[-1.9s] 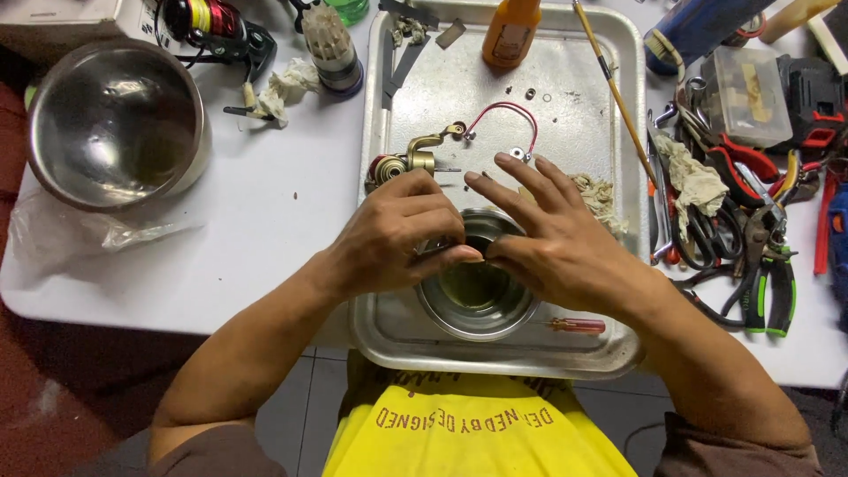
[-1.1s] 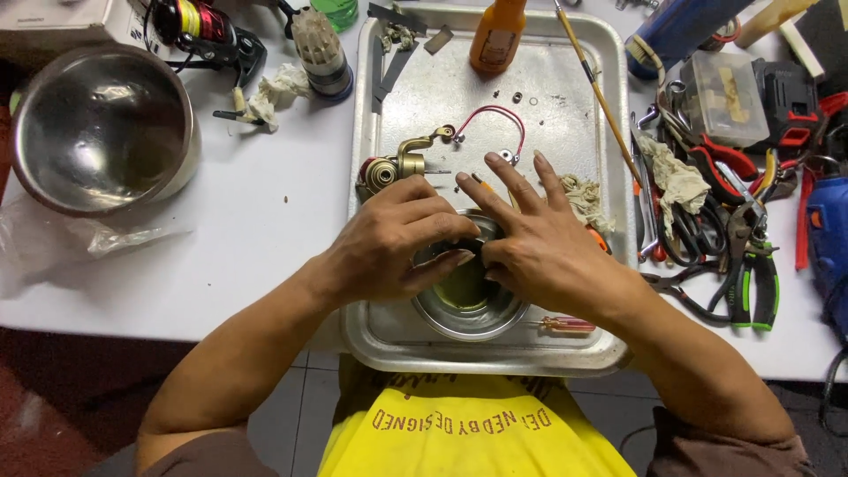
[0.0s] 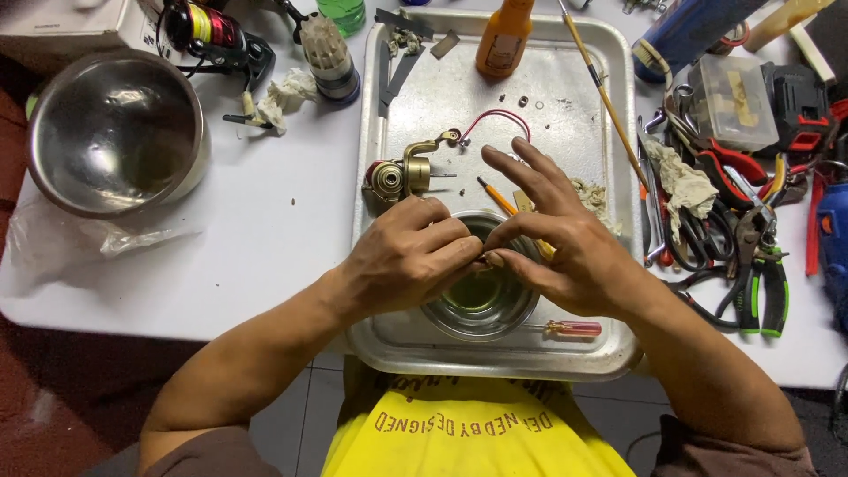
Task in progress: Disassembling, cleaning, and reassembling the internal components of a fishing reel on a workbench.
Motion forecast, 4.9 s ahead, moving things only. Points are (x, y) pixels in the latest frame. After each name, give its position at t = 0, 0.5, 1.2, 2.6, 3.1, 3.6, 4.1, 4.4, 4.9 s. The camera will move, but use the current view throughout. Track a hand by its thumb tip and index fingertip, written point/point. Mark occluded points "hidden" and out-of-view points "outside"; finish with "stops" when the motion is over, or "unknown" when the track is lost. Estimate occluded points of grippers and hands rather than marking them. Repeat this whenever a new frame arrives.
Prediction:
small metal reel part: (482, 258) (483, 258) (481, 261) (486, 260) (486, 239) (478, 233) (479, 232) hidden hidden
crumpled stained wiping rag: (591, 200) (591, 200) (591, 200) (591, 200) (591, 200) (578, 205) (568, 202) (476, 220) (495, 247)
left hand: (487, 255)/(475, 244) (479, 251)/(479, 242) (484, 258)/(474, 252) (488, 271)/(485, 252) (481, 246)/(486, 231) (478, 246)/(476, 232) (476, 235)/(477, 234) (475, 236)/(488, 226) (501, 262)/(492, 231)
right hand: (499, 260)/(490, 253) (497, 259)/(490, 251) (491, 267)/(493, 260) (493, 261)/(487, 260) (507, 242)/(486, 238) (575, 219)/(584, 187) (576, 211)/(580, 186) (490, 257)/(490, 220) (500, 256)/(497, 254)

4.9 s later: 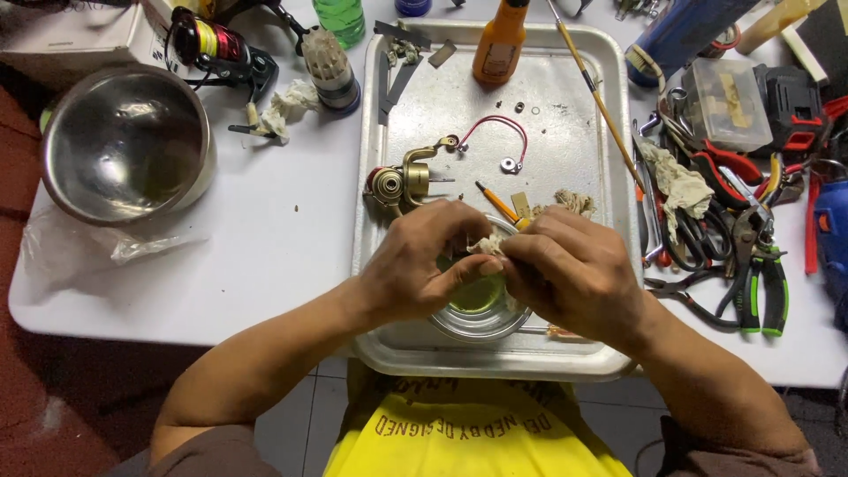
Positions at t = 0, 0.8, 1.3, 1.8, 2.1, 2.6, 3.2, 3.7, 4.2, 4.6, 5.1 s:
crumpled stained wiping rag: (489, 245) (490, 257) (475, 242) (499, 240) (501, 245) (484, 217) (499, 217) (498, 205) (503, 206) (491, 215) (493, 220)
left hand: (498, 262)/(489, 233) (494, 187)/(508, 248) (481, 207)/(491, 215) (494, 213)/(499, 220) (485, 208)/(497, 221) (479, 201)/(484, 195) (492, 226)/(503, 198) (482, 211)/(485, 191) (491, 219)/(499, 189) (486, 215)/(490, 201) (487, 220)/(498, 206)
right hand: (496, 256)/(494, 254) (481, 267)/(483, 260) (489, 246)/(487, 235) (499, 214)/(499, 210) (503, 222)/(498, 203) (503, 223)/(496, 196) (510, 214)/(517, 184) (510, 210)/(512, 189) (509, 214)/(508, 197) (514, 217)/(508, 202) (518, 218)/(505, 208)

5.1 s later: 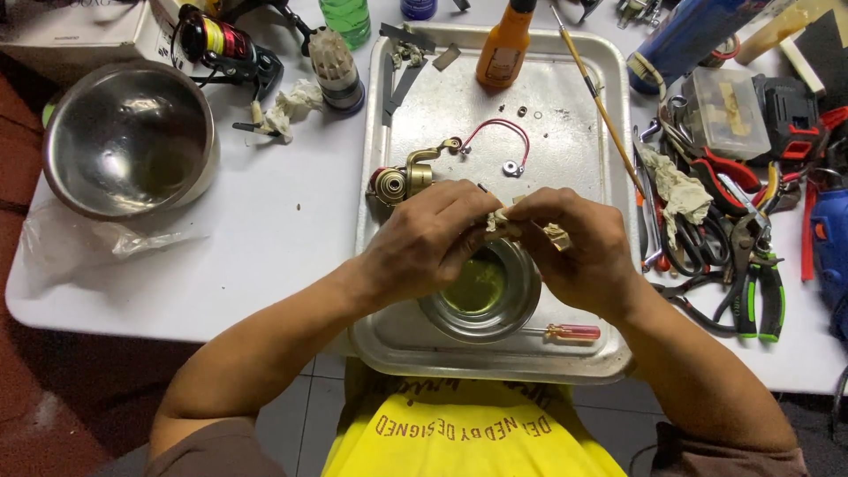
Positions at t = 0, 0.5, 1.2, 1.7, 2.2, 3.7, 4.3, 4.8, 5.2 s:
crumpled stained wiping rag: (498, 221) (490, 226) (494, 211) (504, 216) (509, 223) (515, 209) (524, 219) (522, 199) (524, 211)
left hand: (491, 222)/(502, 208) (493, 235)/(484, 244) (481, 215)/(498, 219) (491, 225)/(503, 216) (494, 226)/(498, 209) (488, 212)/(487, 175) (503, 236)/(492, 194) (489, 210)/(489, 175) (489, 209)/(493, 181)
right hand: (522, 220)/(509, 210) (513, 224)/(497, 213) (504, 229)/(502, 201) (509, 225)/(510, 203) (497, 236)/(520, 198) (523, 219)/(528, 183) (513, 230)/(517, 201) (545, 192)/(540, 172) (512, 218)/(512, 193)

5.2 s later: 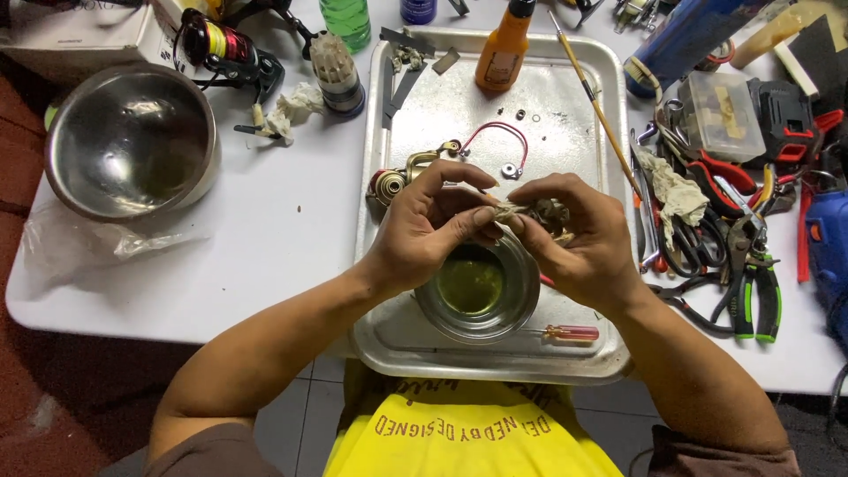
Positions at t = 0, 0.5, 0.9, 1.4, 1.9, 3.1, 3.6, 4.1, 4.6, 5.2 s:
crumpled stained wiping rag: (522, 212) (508, 214) (508, 216) (499, 227) (508, 231) (503, 226) (516, 214) (410, 221) (547, 186) (576, 210)
left hand: (488, 211)/(492, 183) (489, 208)/(498, 198) (488, 207)/(497, 202) (491, 214)/(501, 219) (492, 213)/(500, 214) (494, 217)/(499, 207) (487, 212)/(492, 207) (402, 154)/(447, 159) (439, 145)/(439, 149) (453, 156)/(459, 159)
right hand: (510, 219)/(511, 195) (514, 216)/(509, 201) (514, 226)/(514, 212) (516, 223)/(503, 215) (520, 225)/(513, 213) (516, 217)/(512, 202) (520, 209)/(522, 202) (426, 219)/(420, 214) (572, 169)/(581, 161) (563, 193)/(565, 186)

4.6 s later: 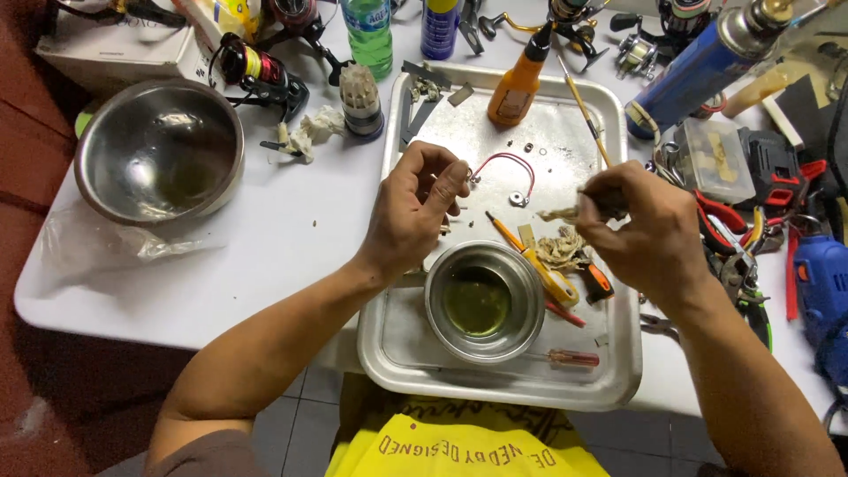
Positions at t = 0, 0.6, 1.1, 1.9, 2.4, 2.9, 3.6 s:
small metal reel part: (470, 176) (477, 178) (486, 200) (565, 189) (577, 179) (608, 155) (615, 151)
crumpled stained wiping rag: (567, 213) (594, 236) stops
gold fishing reel body: hidden hidden hidden (429, 206) (429, 204) (427, 173) (437, 151)
left hand: (462, 171)/(460, 174) (473, 181)/(477, 184) (481, 202)/(480, 213) (434, 248)/(448, 158) (437, 243)/(432, 176) (430, 219)/(432, 143) (429, 210)/(417, 112)
right hand: (580, 199)/(588, 193) (571, 221)/(573, 215) (484, 217)/(492, 192) (567, 198)/(569, 185) (579, 185)/(582, 174) (611, 161)/(620, 150) (621, 154)/(629, 146)

